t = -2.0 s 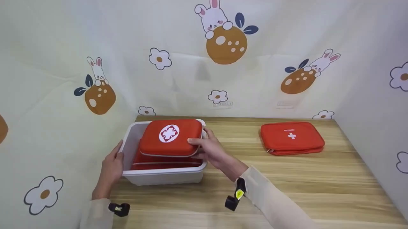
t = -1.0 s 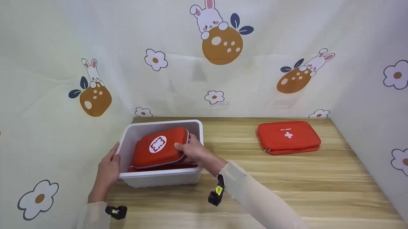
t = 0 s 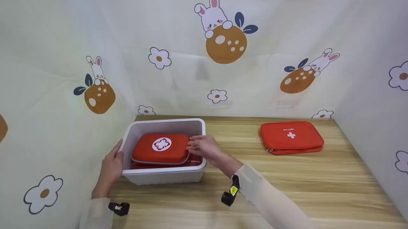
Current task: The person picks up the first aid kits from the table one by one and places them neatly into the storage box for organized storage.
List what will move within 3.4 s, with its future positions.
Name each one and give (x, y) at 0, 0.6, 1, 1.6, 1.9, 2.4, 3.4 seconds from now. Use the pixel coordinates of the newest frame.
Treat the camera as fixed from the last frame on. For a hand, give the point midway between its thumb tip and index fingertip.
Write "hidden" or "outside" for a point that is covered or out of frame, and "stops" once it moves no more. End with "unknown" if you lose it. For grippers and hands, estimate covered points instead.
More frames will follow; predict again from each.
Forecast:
right hand: (187, 144) (213, 142) (232, 144) (265, 144) (279, 147) (301, 148) (314, 148)

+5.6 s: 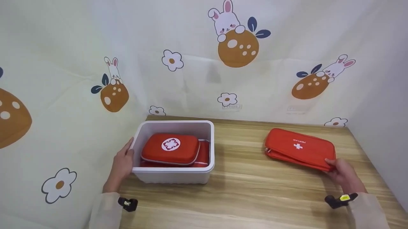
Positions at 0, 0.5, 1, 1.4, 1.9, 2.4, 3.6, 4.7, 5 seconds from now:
red soft first aid pouch with white cross: hidden (295, 146) (289, 142) (283, 138) (272, 135) (261, 133) (218, 135) (181, 142) (175, 143)

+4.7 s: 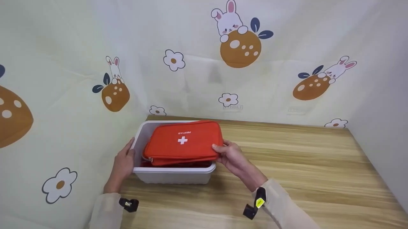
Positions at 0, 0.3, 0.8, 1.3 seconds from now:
red soft first aid pouch with white cross: (183, 142) (177, 143) (172, 144) (172, 144)
right hand: (210, 145) (204, 145) (199, 145) (197, 145)

